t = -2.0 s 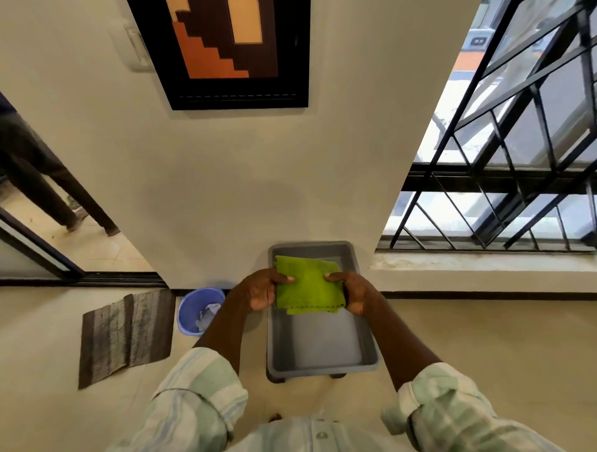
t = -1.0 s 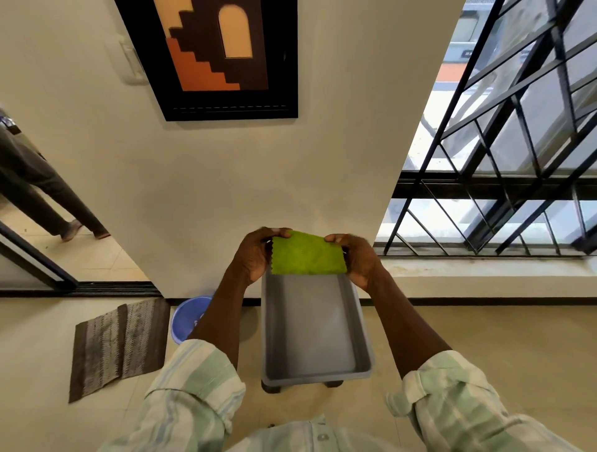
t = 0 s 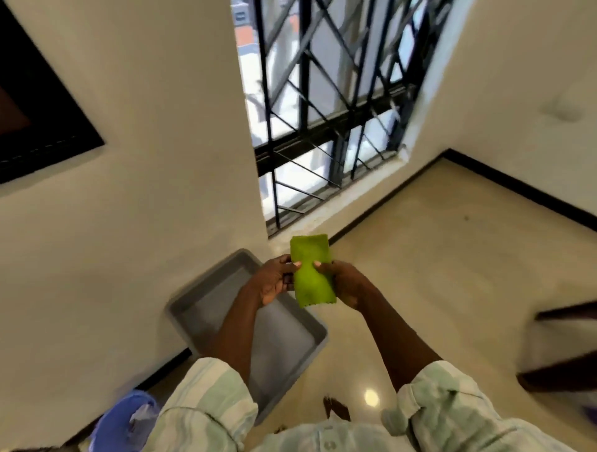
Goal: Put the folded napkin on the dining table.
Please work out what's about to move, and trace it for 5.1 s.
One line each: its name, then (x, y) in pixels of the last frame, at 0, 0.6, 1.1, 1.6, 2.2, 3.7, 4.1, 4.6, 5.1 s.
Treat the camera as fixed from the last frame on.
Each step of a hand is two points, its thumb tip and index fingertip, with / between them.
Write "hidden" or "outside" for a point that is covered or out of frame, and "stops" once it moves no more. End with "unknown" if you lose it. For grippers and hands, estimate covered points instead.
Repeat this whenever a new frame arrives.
green folded napkin: (312, 269) (387, 328) (484, 336) outside outside outside outside outside outside
left hand: (302, 266)/(306, 260) (378, 306)/(382, 315) (477, 327)/(480, 317) outside outside outside outside outside outside
right hand: (311, 265)/(310, 265) (385, 320)/(384, 318) (486, 340)/(489, 329) outside outside outside outside outside outside

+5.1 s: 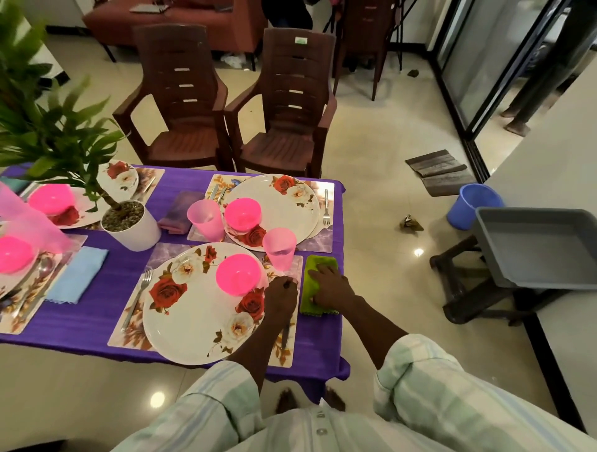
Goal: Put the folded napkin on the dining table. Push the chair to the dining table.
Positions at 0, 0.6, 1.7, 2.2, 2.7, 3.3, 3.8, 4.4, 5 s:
left hand: (293, 282)/(296, 287) (293, 282)/(296, 289) (390, 324)/(386, 319) outside outside unknown
right hand: (311, 299)/(311, 269) (311, 300)/(320, 276) (415, 333)/(410, 324) (379, 435)/(367, 416) outside unknown

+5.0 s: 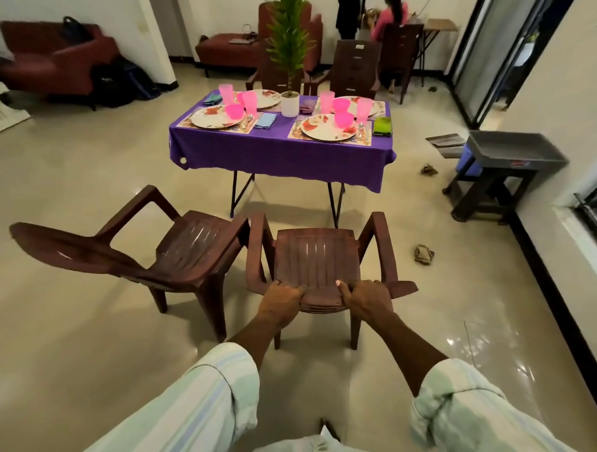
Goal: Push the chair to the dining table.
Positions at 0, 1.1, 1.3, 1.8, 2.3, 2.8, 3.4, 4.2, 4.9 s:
brown plastic armchair: (317, 275) (314, 259) (318, 253) (320, 243) (323, 242) (330, 243) stops
brown plastic armchair: (159, 256) (159, 256) (159, 256) (159, 256) (159, 256) (159, 256) (159, 256) (171, 258) (181, 243)
left hand: (301, 294)/(303, 288) (269, 253)/(271, 253) (278, 242)/(280, 243) (285, 232)/(289, 230) (282, 243)/(293, 217) (163, 237)/(170, 237) (15, 239)/(31, 231) (41, 260)/(43, 258) (74, 236)/(82, 234)
right hand: (338, 280)/(349, 298) (317, 258)/(323, 262) (323, 248)/(327, 252) (333, 234)/(333, 239) (335, 243)/(338, 235) (200, 260)/(200, 245) (57, 247)/(67, 241) (74, 268)/(81, 265) (103, 242)/(109, 242)

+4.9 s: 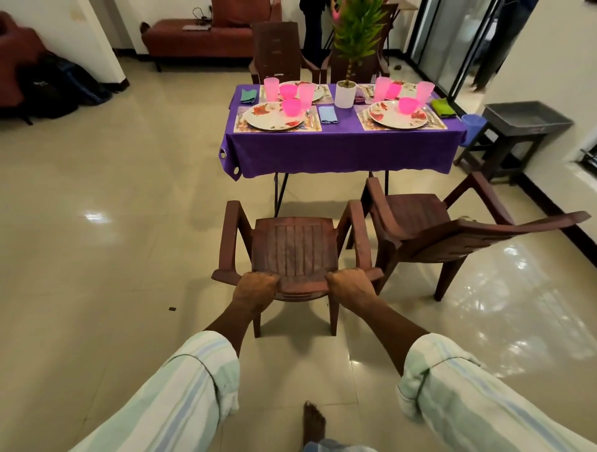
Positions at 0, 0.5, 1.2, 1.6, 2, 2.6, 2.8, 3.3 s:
brown plastic armchair: (295, 264) (302, 238) (301, 233) (313, 234) stops
left hand: (276, 284)/(275, 280) (292, 242)/(290, 241) (298, 244)/(294, 234) (258, 206)/(258, 207) (180, 216)/(179, 217) (144, 206)/(143, 208) (143, 172)/(143, 175) (158, 125)/(159, 127)
right hand: (328, 284)/(329, 282) (336, 238)/(336, 238) (319, 248)/(326, 240) (282, 229)/(283, 229) (197, 213)/(200, 215) (159, 206)/(162, 207) (160, 168)/(163, 170) (173, 123)/(175, 125)

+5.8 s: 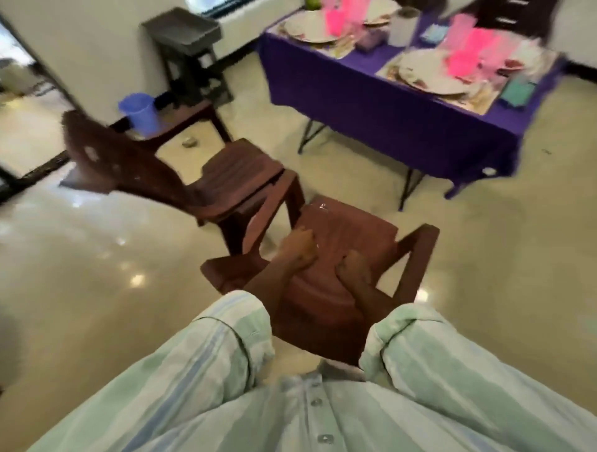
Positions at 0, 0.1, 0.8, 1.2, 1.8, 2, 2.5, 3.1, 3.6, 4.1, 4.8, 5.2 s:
brown plastic armchair: (326, 275) (326, 275) (319, 272) (322, 269) (338, 233) (345, 220) (356, 207) (356, 207) (365, 215) stops
brown plastic armchair: (191, 186) (191, 186) (191, 186) (191, 186) (191, 186) (191, 186) (191, 186) (191, 186) (191, 186) (191, 186) (197, 180) (207, 180)
right hand: (339, 261)/(343, 258) (343, 270)/(350, 268) (312, 308)/(319, 320) (289, 346)/(309, 335) (318, 261)/(328, 258) (328, 237)/(336, 234) (347, 219)/(347, 220) (323, 232)/(350, 210) (224, 257)/(233, 241) (66, 180)/(93, 161) (98, 184)/(107, 172) (127, 183)/(132, 182)

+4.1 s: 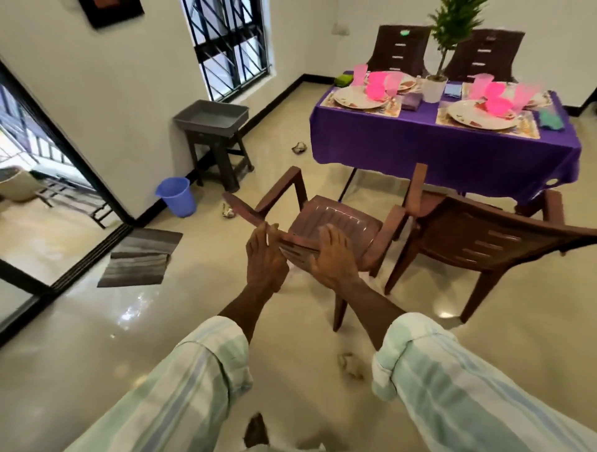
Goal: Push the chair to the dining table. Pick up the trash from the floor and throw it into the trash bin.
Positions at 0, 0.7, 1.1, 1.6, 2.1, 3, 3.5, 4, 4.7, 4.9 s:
brown plastic armchair: (322, 238) (311, 239) (317, 236) (330, 209) (338, 194) (338, 191) (338, 207) stops
crumpled paper trash: (351, 364) (351, 364) (351, 364) (351, 364) (351, 364) (351, 364) (351, 364) (351, 364) (349, 360) (343, 354)
left hand: (288, 253)/(276, 224) (266, 235)/(268, 227) (274, 231)/(275, 230) (301, 194)/(300, 195) (309, 173)/(312, 175) (312, 197)/(313, 165) (306, 302)/(308, 282) (323, 360)/(321, 347) (320, 358)/(321, 348) (315, 353)/(316, 343)
right hand: (308, 253)/(320, 230) (313, 253)/(309, 241) (328, 248)/(328, 246) (349, 208)/(347, 207) (356, 182)/(354, 185) (351, 198)/(361, 171) (345, 308)/(349, 287) (366, 373)/(366, 356) (349, 368)/(347, 362) (345, 361)/(342, 354)

